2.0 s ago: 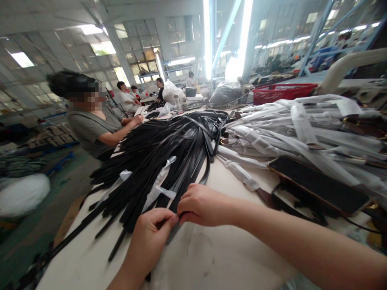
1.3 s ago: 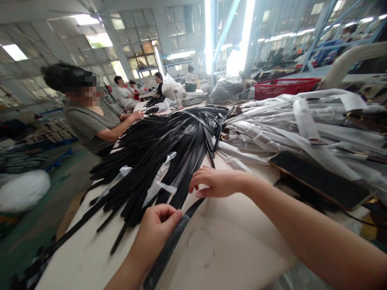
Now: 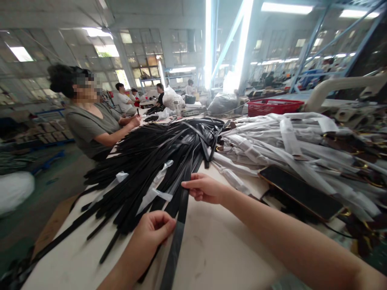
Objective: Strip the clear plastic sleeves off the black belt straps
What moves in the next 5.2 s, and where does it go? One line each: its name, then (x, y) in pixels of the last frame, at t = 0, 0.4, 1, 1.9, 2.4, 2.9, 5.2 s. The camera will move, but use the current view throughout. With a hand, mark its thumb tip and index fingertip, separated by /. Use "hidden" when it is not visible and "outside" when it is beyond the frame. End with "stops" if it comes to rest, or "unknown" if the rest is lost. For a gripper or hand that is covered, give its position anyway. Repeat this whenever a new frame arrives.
black belt strap: (181, 216) (178, 216) (172, 211) (173, 220) (163, 239) (161, 253) hidden
clear plastic sleeve: (174, 256) (171, 254) (160, 248) (163, 254) (157, 258) (156, 267) hidden
left hand: (178, 219)/(172, 234) (176, 216)/(169, 232) (170, 209)/(165, 223) (172, 211)/(166, 226) (170, 209)/(164, 222) (174, 234)/(172, 239) unknown
right hand: (180, 186)/(190, 188) (177, 183)/(180, 201) (175, 191)/(187, 201) (172, 202)/(176, 205) (167, 215)/(178, 224) (178, 187)/(186, 194) unknown

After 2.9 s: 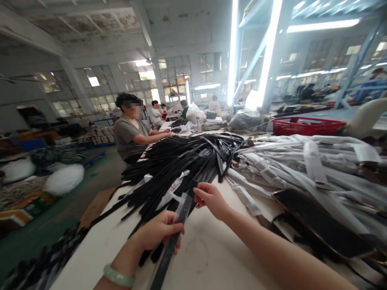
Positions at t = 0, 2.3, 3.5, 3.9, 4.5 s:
black belt strap: (174, 238) outside hidden hidden hidden
clear plastic sleeve: (169, 248) outside hidden hidden hidden
clear plastic sleeve: (169, 197) hidden hidden (168, 201) (177, 199)
left hand: (185, 227)/(182, 233) outside unknown

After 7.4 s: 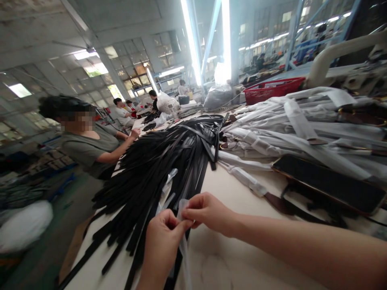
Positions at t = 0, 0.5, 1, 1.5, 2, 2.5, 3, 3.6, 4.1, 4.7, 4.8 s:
clear plastic sleeve: (184, 246) (182, 250) (177, 250) (182, 253) (182, 239) (185, 243) (181, 246) (189, 242) (187, 250) (193, 255) (198, 260)
black belt strap: (210, 155) (210, 155) (210, 155) (205, 157) (192, 165) (191, 169) (191, 179) (195, 195) (191, 205) (192, 207) (193, 211)
left hand: (190, 217)/(175, 233) (180, 211)/(182, 218) (178, 212)/(171, 227) (183, 218)/(174, 227) (184, 215)/(180, 220) (187, 220)/(184, 223) (187, 218)/(186, 220) (190, 218)/(184, 227) (190, 217)/(187, 224) (192, 217)/(188, 226) (195, 220)/(190, 231)
right hand: (178, 217)/(185, 223) (175, 224)/(186, 229) (213, 169)/(211, 162) (204, 158)/(206, 160) (181, 204)/(184, 192) (183, 202)/(188, 198) (181, 221)/(186, 216) (191, 182)/(185, 189) (193, 181)/(188, 190) (189, 180)/(192, 189) (188, 187)/(191, 196)

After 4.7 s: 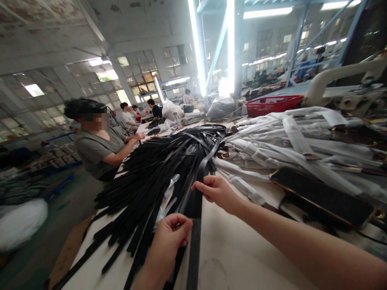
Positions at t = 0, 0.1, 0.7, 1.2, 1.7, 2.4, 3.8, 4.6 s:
clear plastic sleeve: (194, 255) (199, 260) (189, 257) (188, 259) (178, 252) (185, 254) (187, 233) (183, 245)
black belt strap: (197, 208) (197, 210) (190, 213) (192, 215) (185, 215) (191, 211) (189, 203) (186, 211)
left hand: (195, 219)/(190, 228) (198, 222)/(192, 233) (187, 214)/(181, 231) (190, 215)/(184, 230) (183, 211)/(182, 224) (191, 218)/(193, 232) (182, 213)/(186, 230) (184, 211)/(186, 228)
right hand: (194, 184)/(195, 193) (193, 190)/(194, 199) (184, 210)/(201, 221) (185, 208)/(186, 220) (183, 213)/(194, 235) (189, 195)/(189, 204) (187, 199)/(202, 208) (186, 199)/(193, 205)

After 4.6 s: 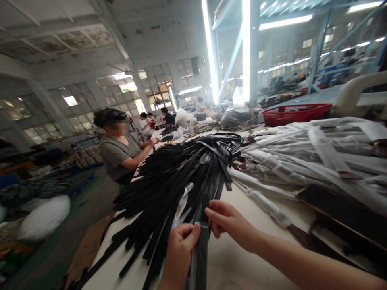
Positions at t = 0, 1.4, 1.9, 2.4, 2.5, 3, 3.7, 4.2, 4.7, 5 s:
clear plastic sleeve: hidden (175, 232) (175, 232) (175, 232) (175, 232) (178, 222) (193, 238) (219, 228) (214, 234) (210, 238)

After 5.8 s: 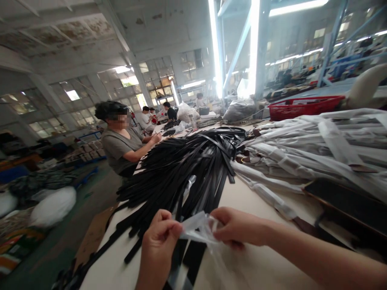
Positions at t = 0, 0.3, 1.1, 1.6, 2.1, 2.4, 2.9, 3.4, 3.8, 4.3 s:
clear plastic sleeve: (203, 230) (185, 267) (206, 251) (201, 240) (194, 250) (194, 263) (197, 263) (196, 260) (192, 259) (200, 259)
black belt strap: hidden hidden hidden hidden (212, 203) (208, 216) (221, 207) (228, 208) (221, 206) (214, 193)
left hand: (181, 223)/(183, 234) (186, 224)/(185, 241) (214, 258)/(211, 251) (201, 230)/(199, 232) (192, 228)/(181, 242) (190, 229)/(180, 241) (193, 230)/(189, 234) (191, 226)/(188, 227) (188, 225)/(185, 226) (198, 235)/(197, 238)
right hand: (214, 248)/(216, 245) (221, 286)/(214, 274) (202, 236)/(205, 236) (204, 242)/(214, 248) (216, 188)/(221, 193) (201, 213)/(216, 213) (224, 209)/(227, 216) (225, 223)/(239, 226) (226, 224)/(231, 226) (209, 210)/(210, 207)

